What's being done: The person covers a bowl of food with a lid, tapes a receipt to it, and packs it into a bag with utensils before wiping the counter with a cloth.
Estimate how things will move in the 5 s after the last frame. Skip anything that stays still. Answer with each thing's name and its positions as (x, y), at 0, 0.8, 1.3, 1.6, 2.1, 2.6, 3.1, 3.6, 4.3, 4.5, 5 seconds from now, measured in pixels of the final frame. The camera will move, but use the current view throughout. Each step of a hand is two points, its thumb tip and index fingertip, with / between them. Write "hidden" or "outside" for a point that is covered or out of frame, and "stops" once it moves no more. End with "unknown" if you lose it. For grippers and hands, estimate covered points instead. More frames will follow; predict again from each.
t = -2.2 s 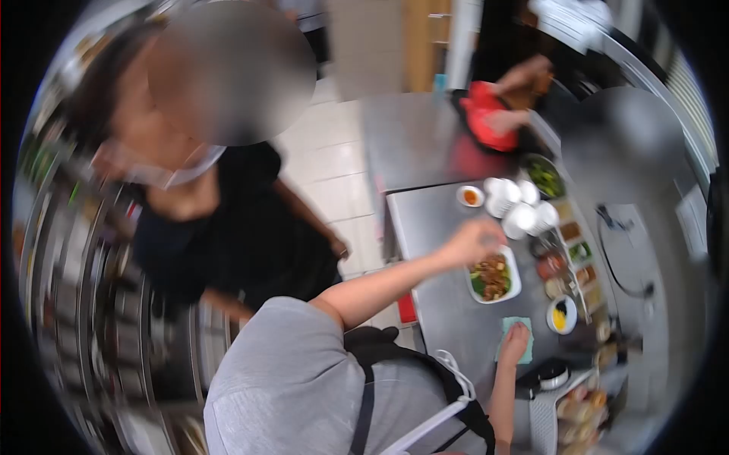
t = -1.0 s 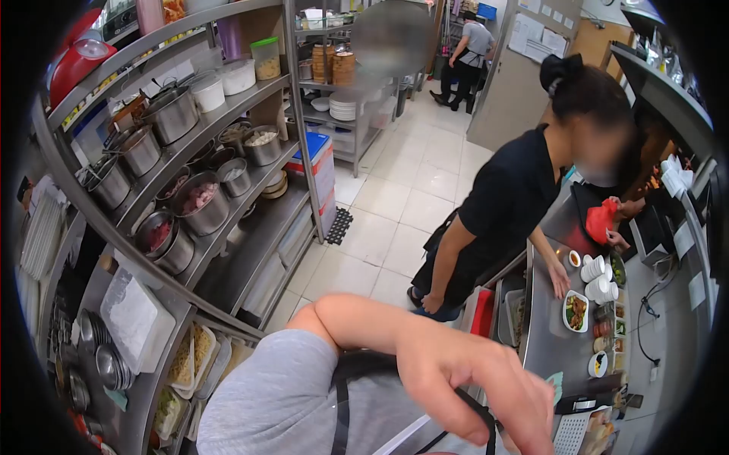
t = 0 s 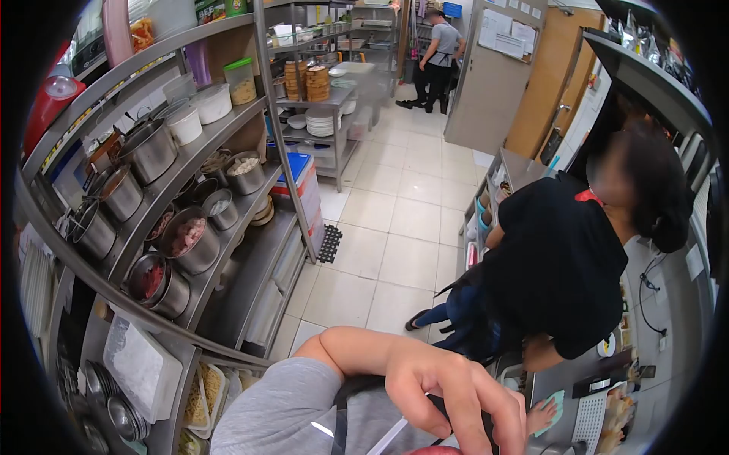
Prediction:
mint green wiping cloth: (549, 412) (547, 413) (547, 414) (550, 412) (548, 397) (598, 358) (572, 359) (564, 424) (570, 405) (570, 405) hidden
left hand: (450, 439)/outside (403, 452)/outside outside (415, 447)/(435, 452) (511, 403)/(516, 409) (551, 385)/(553, 383) (483, 382)/(482, 379) (308, 373)/(302, 376) (327, 341)/(324, 343) (297, 348)/(293, 351) (319, 316)/(314, 317)
right hand: (544, 403)/(555, 400) (543, 403)/(555, 400) (544, 403)/(555, 401) (542, 405)/(556, 402) (540, 398)/(549, 389) (579, 361)/(588, 353) (548, 362)/(556, 349) (559, 413)/(567, 413) (411, 273)/(412, 273) (401, 236)/(402, 237) (431, 205)/(430, 205)

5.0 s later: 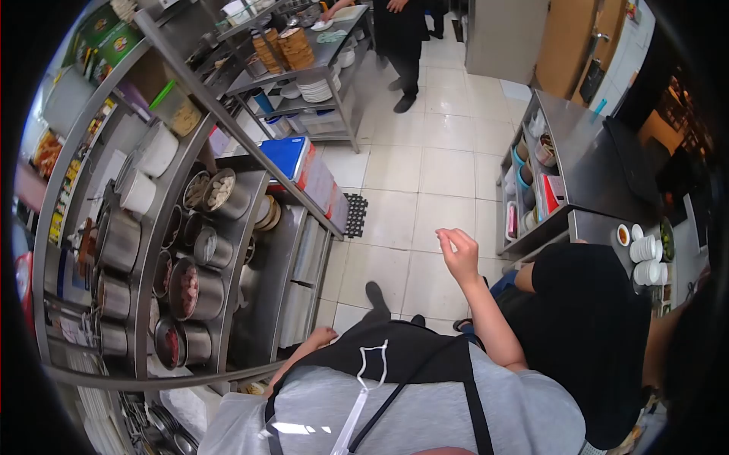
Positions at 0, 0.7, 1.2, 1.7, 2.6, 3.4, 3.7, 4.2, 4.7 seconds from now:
left hand: (338, 336)/(334, 335) (344, 243)/(342, 245) (331, 220)/(330, 222) (348, 178)/(346, 182) (291, 135)/(275, 139) (288, 148)/(278, 153) (287, 148)/(278, 153) (287, 150)/(278, 156) (294, 99)/(289, 103)
right hand: (443, 234)/(442, 234) (431, 168)/(430, 169) (425, 136)/(425, 137) (422, 99)/(422, 101) (320, 85)/(320, 86) (307, 119)/(306, 121) (317, 117)/(313, 118) (293, 131)/(292, 134) (286, 101)/(288, 103)

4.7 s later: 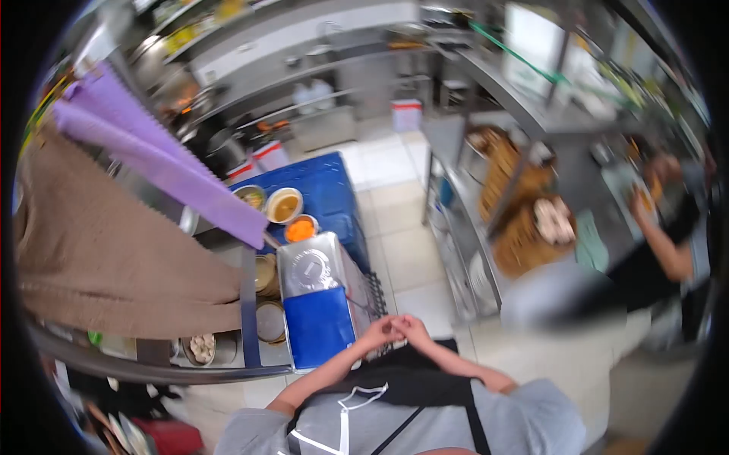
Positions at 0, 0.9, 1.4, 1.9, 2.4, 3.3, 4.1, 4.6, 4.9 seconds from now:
left hand: (401, 336)/(401, 318) (493, 438)/(491, 437) outside outside outside outside outside outside outside
right hand: (394, 321)/(394, 324) (494, 446)/(502, 437) outside outside outside outside outside outside outside

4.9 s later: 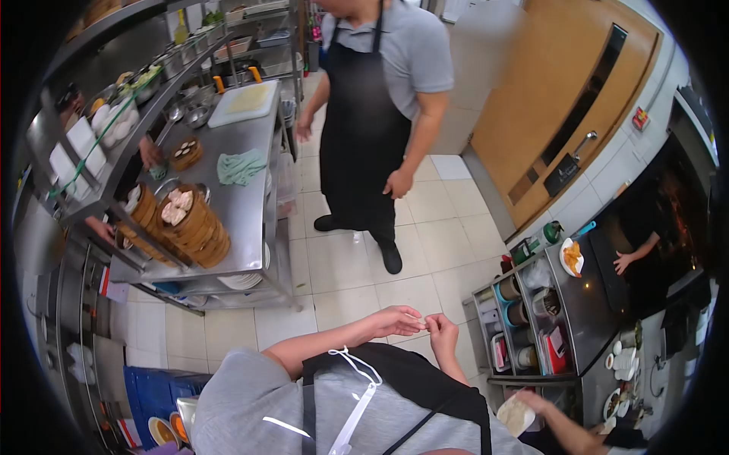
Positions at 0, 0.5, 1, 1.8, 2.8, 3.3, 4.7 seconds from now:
white plate of fried shrimp: (572, 257) (572, 257) (572, 257) (581, 263) (613, 329) (611, 383) (597, 307)
left hand: (416, 319)/(418, 316) (450, 324)/(455, 321) (505, 389)/(508, 388) (560, 246)/(556, 248) (594, 314)/(597, 312) (594, 371)/(597, 370) (590, 313)/(591, 304)
right hand: (430, 318)/(429, 319) (461, 317)/(448, 321) (511, 389)/(501, 382) outside outside outside outside

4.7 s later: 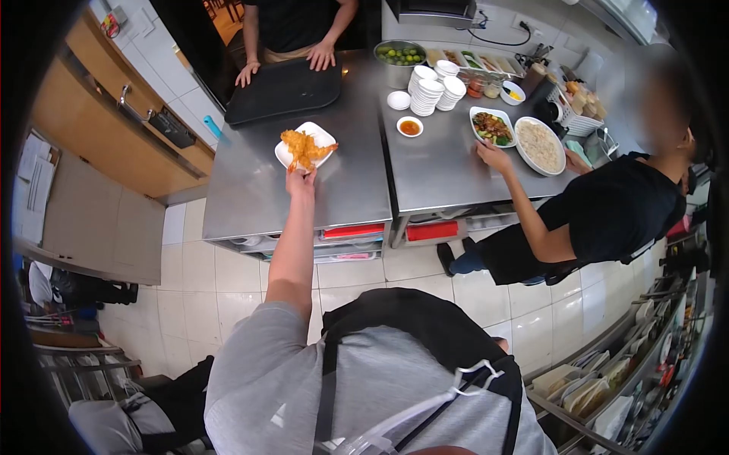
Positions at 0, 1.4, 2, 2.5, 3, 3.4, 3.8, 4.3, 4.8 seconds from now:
white plate of fried shrimp: (304, 148) (283, 119) stops
left hand: (304, 171)/(294, 160) (352, 303)/(350, 302) (470, 327)/(467, 323) (473, 314)/(470, 313) (481, 328)/(474, 328) (471, 361)/(465, 362) (479, 312)/(471, 309) (487, 310)/(479, 306) (472, 313)/(466, 309)
right hand: (492, 342)/(491, 339) (510, 363)/(509, 366) (553, 327)/(551, 326) (562, 294)/(560, 294) (549, 205)/(547, 201) (549, 200)/(547, 192) (556, 202)/(555, 196) stops

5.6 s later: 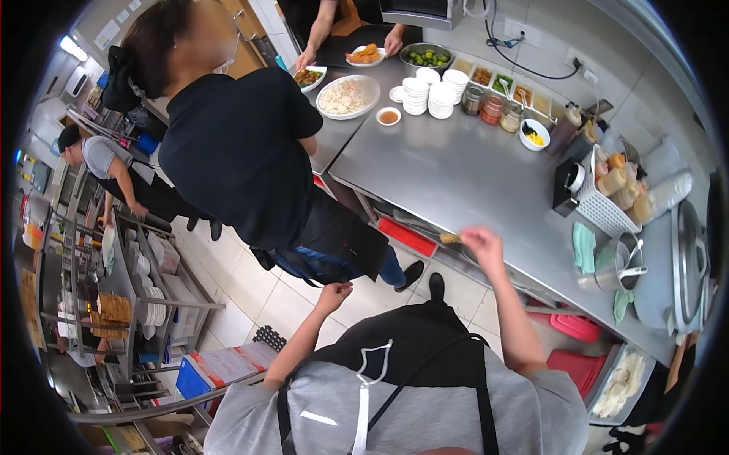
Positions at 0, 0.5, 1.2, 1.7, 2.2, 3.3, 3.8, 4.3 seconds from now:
gold serving spoon: (451, 239) (366, 92) (352, 105) (333, 89) hidden hidden hidden hidden
squeeze bottle of dark sauce: (564, 131) (564, 131) (564, 131) (564, 131) (564, 131) (590, 104) (504, 133) (500, 116)
left hand: (351, 289)/(350, 286) (349, 336)/(346, 337) (366, 353)/(365, 355) (380, 360)/(379, 363) (354, 339)/(356, 338) (372, 345)/(370, 342) (374, 351)/(374, 349) (374, 355)/(373, 353)
right hand: (464, 238)/(464, 233) (371, 90)/(370, 88) (357, 98)/(354, 98) (348, 90)/(347, 85) (473, 171)/(473, 163) (604, 94)/(624, 84) (496, 144)/(480, 115) (488, 129)/(467, 110)

